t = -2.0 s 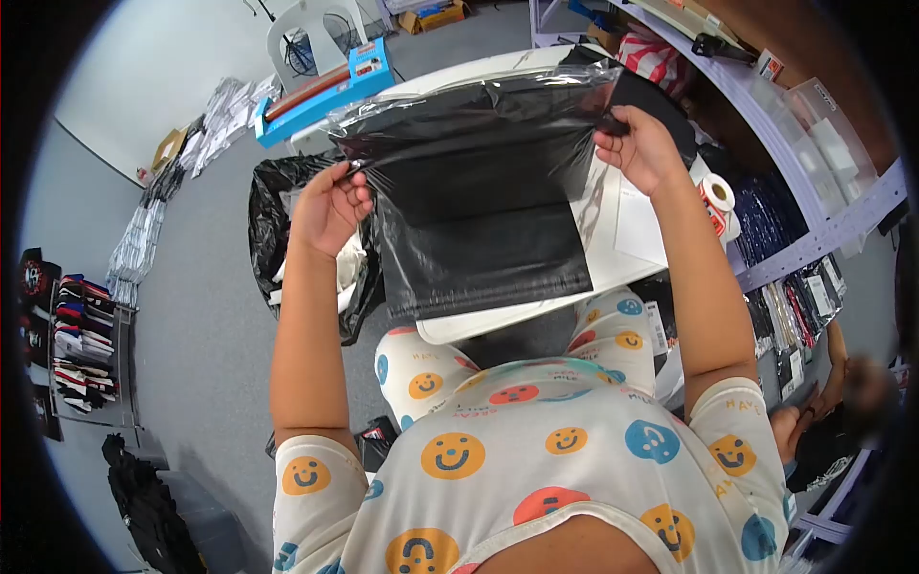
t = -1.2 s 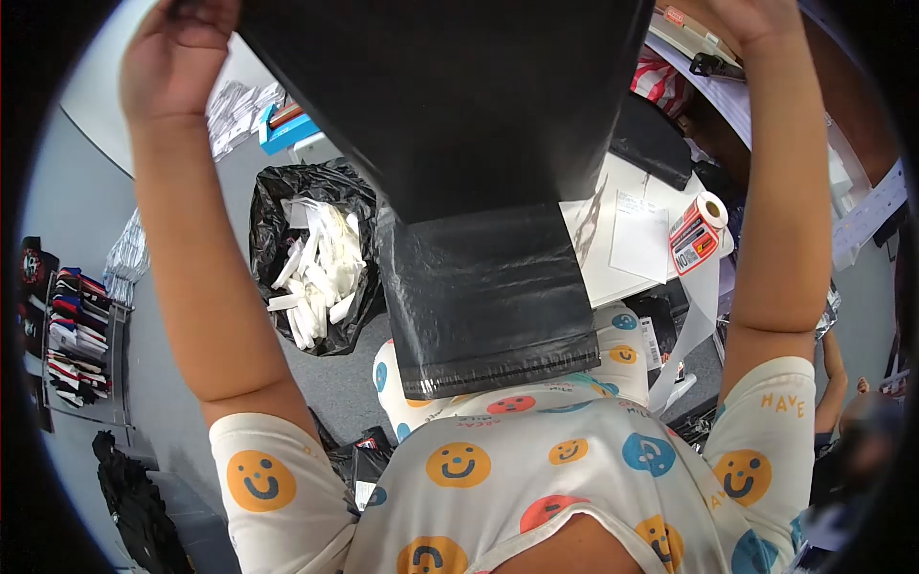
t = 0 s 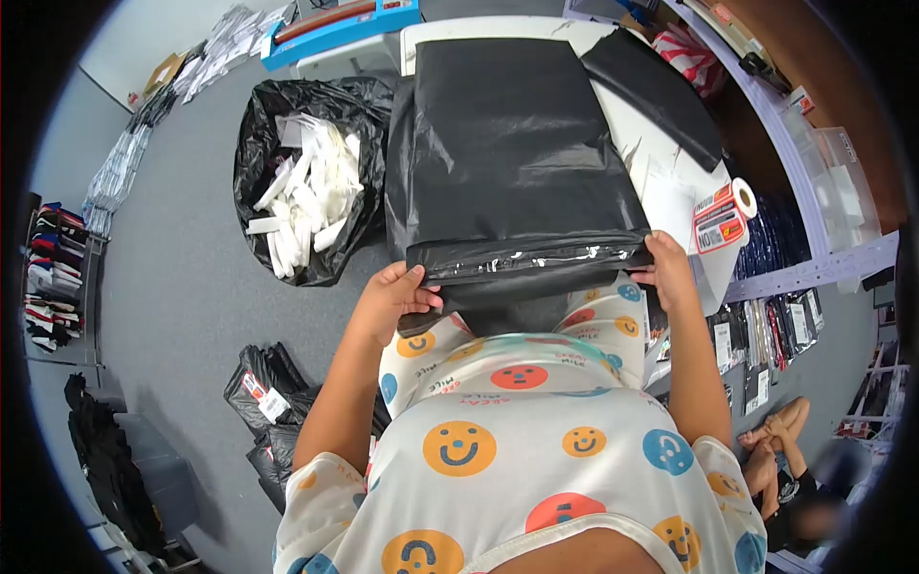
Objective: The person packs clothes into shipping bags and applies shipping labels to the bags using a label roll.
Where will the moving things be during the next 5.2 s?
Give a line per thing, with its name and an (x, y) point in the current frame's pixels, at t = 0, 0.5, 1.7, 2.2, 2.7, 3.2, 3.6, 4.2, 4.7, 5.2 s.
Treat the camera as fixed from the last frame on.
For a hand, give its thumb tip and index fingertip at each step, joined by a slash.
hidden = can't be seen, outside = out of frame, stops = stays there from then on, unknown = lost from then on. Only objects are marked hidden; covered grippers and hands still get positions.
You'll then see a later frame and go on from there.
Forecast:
black plastic shipping bag: (517, 155) (520, 164) (525, 186) (520, 179) stops
clear adhesive liner strip: (534, 260) (515, 286) (809, 411) (645, 382) hidden hidden hidden hidden hidden hidden
left hand: (422, 268)/(428, 278) (436, 301)/(440, 310) (423, 307)/(425, 305) (585, 327)/(618, 308) (301, 207)/(294, 211) (258, 234)/(243, 236) (225, 219)/(230, 216) (315, 259)/(308, 239) (417, 268)/(427, 264) (414, 271)/(434, 257)
right hand: (648, 236)/(640, 241) (620, 249)/(624, 223) (815, 393)/(810, 396) (642, 407)/(654, 339) (767, 208)/(755, 180) (739, 199)/(733, 172) (727, 201)/(719, 176) (675, 246)/(672, 225) (513, 313)/(496, 271) (628, 280)/(619, 233)

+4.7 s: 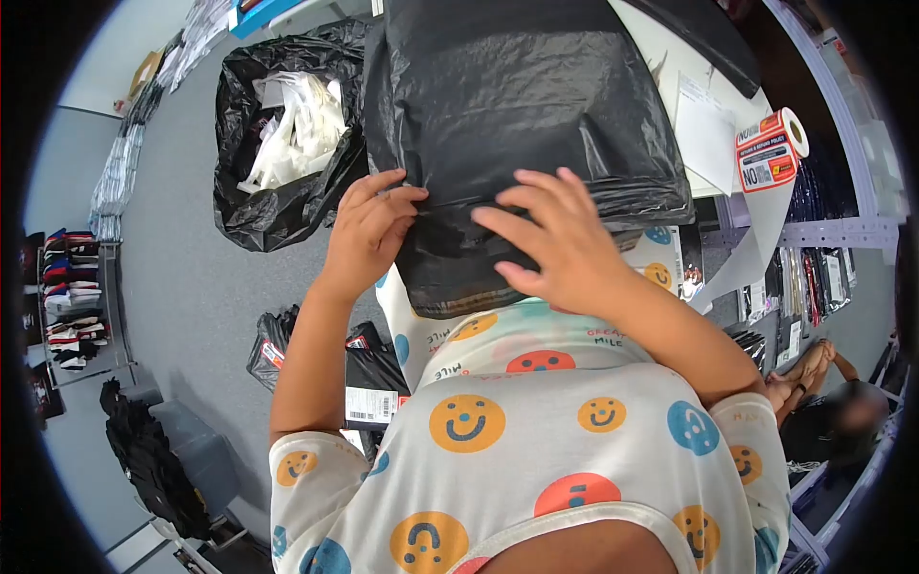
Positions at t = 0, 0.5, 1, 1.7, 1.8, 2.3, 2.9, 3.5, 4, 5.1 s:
left hand: (399, 217)/(408, 212) (398, 220)/(416, 201) (404, 219)/(398, 181) (415, 208)/(395, 170) (416, 209)/(397, 171) (445, 214)/(447, 163) (447, 238)/(448, 199) (435, 214)/(436, 195) (417, 206)/(403, 171) (410, 186)/(397, 157)
right hand: (518, 264)/(489, 213) (662, 218)/(649, 158) (684, 192)/(693, 149) (676, 169)/(704, 134) (674, 168)/(703, 133) (657, 173)/(668, 136) (653, 207)/(653, 170) (674, 183)/(668, 144) (678, 160)/(692, 118) (662, 149)/(678, 115)

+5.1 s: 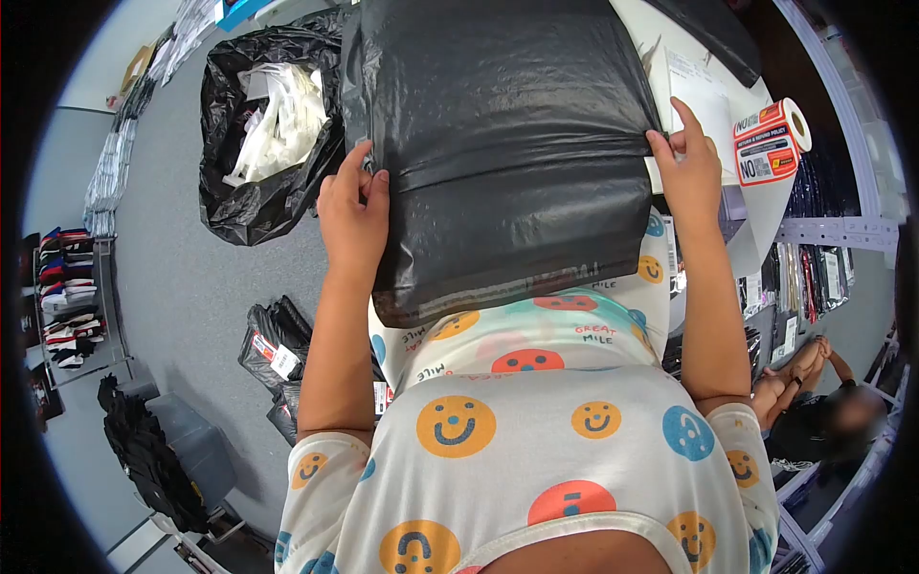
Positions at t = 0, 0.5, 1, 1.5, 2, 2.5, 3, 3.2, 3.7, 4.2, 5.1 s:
black plastic shipping bag: (503, 75) (496, 68) (498, 70) (496, 65) (500, 65) (507, 53) (498, 54) stops
white shipping label: (701, 98) (701, 98) (701, 98) (701, 98) (701, 98) (712, 122) (763, 181) (730, 239) (614, 320) (543, 317) (499, 345)
left hand: (383, 178)/(369, 148) (525, 198)/(527, 147) (451, 224)/(414, 166) (448, 227)/(413, 167) (448, 231)/(413, 167) (440, 220)/(412, 167) (631, 270)/(687, 209) (654, 259)/(706, 243) (567, 283)/(539, 267) (539, 277)/(500, 261) (520, 293)/(461, 287)
right hand: (652, 137)/(670, 101) (650, 137)/(662, 100) (650, 137)/(665, 100) (556, 155)/(540, 123) (596, 182)/(612, 133) (692, 182)/(706, 147) (786, 224)/(810, 191) (743, 255)/(741, 206) (642, 310)/(651, 271) (577, 286)/(589, 258) (558, 285)/(573, 275)

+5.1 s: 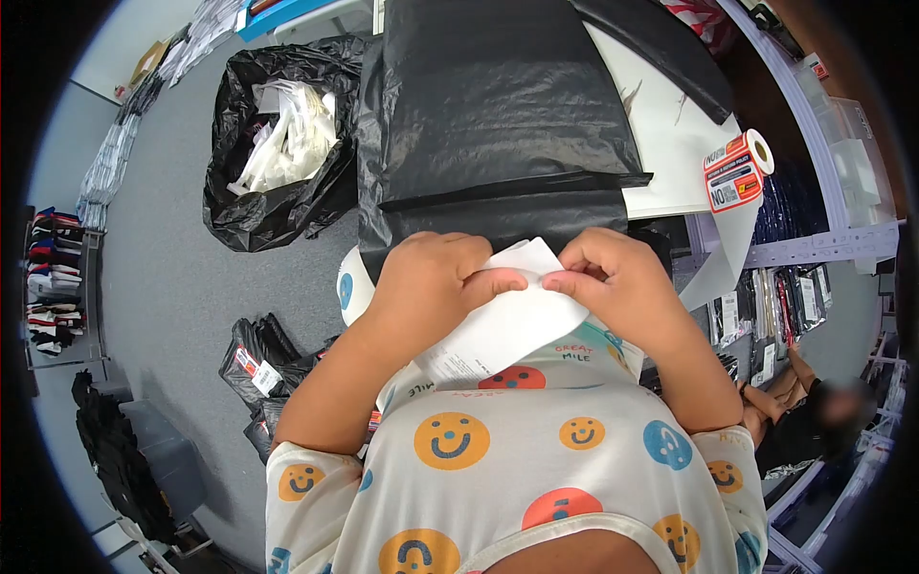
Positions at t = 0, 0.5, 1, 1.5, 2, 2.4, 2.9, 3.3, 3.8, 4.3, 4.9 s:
white shipping label: (505, 316) (803, 175) (537, 120) (528, 140) (526, 146) (564, 113) (507, 143) (499, 147) (502, 148) (534, 136) (504, 144)
white label backing paper: hidden (308, 301) (401, 215) (396, 222) (402, 215) (411, 212) (405, 216) (408, 217) (414, 217) (495, 134) (598, 142)
left hand: (518, 287)/(468, 281) (296, 254)/(321, 259) (384, 177)/(396, 189) (374, 177)/(392, 193) (377, 176)/(396, 194) (380, 175)/(401, 175) (376, 184)/(390, 194) (377, 185)/(391, 194) (378, 184)/(392, 196) (441, 106)/(472, 93) (518, 91)/(533, 82)
right hand: (550, 281)/(562, 274) (783, 214)/(774, 176) (589, 133)/(590, 130) (578, 143)/(582, 142) (574, 148)/(581, 144) (611, 130)/(611, 122) (556, 141)/(564, 139) (551, 143)/(558, 141) (552, 147)/(561, 144) (549, 153)/(564, 142) (631, 144)/(650, 97)

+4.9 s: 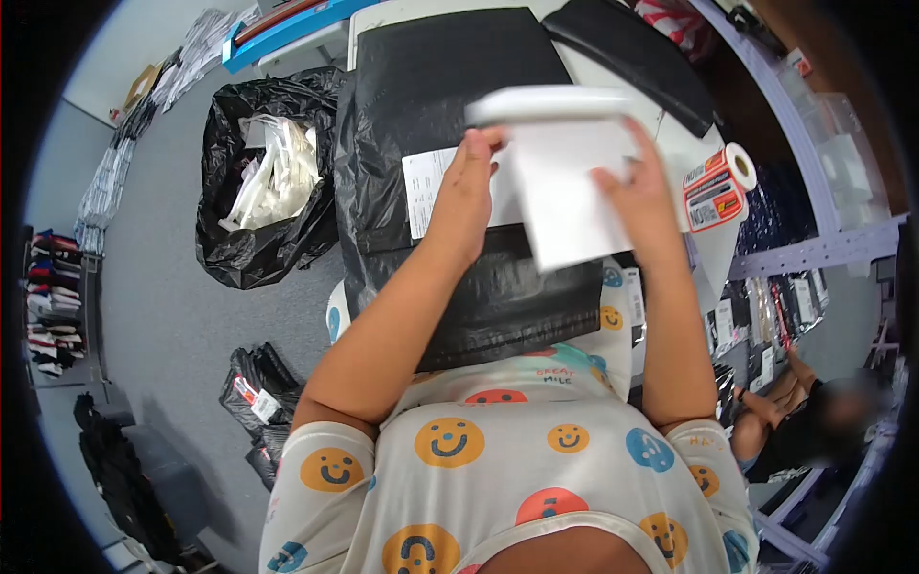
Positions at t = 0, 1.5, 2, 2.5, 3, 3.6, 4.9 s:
white label backing paper: (570, 172) (663, 141) stops
left hand: (474, 137)/(493, 122) (480, 178)/(476, 139) (479, 181)/(476, 146) (447, 25)/(434, 7) (448, 42)/(435, 25) (447, 42)/(431, 16) (457, 130)/(458, 110)
right hand: (596, 178)/(617, 124) (484, 162)/(484, 126) (486, 167)/(486, 131) (455, 19)/(472, 5) (455, 34)/(469, 15) (456, 32)/(471, 13) (489, 117)/(489, 109)

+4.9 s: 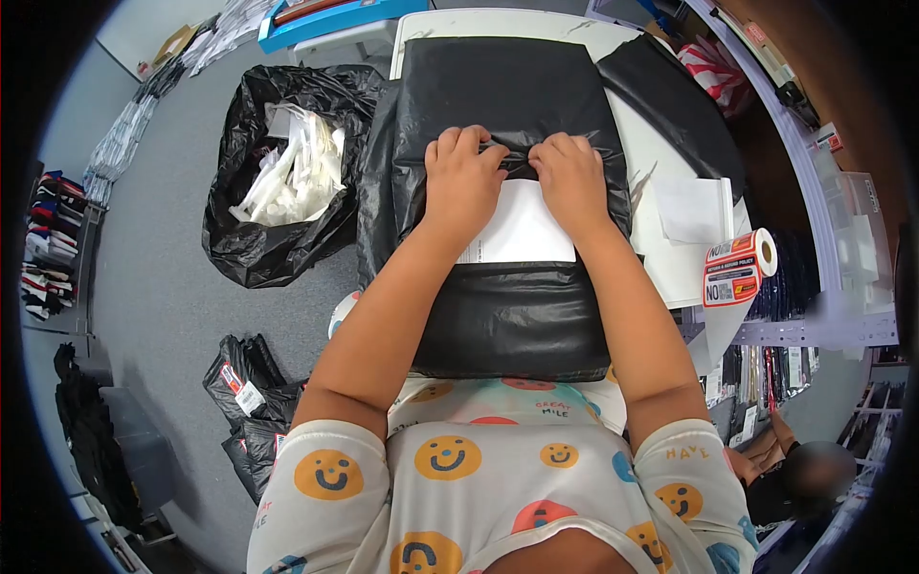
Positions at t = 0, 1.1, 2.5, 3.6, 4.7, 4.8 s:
left hand: (501, 173)/(506, 152) (509, 160)/(511, 154) (511, 69)/(504, 43) (502, 57)/(494, 35) (498, 44)/(494, 32) (492, 33)/(488, 22)
right hand: (535, 164)/(536, 156) (518, 163)/(523, 160) (525, 74)/(533, 53) (511, 49)/(527, 32) (505, 59)/(504, 34) (498, 59)/(493, 30)

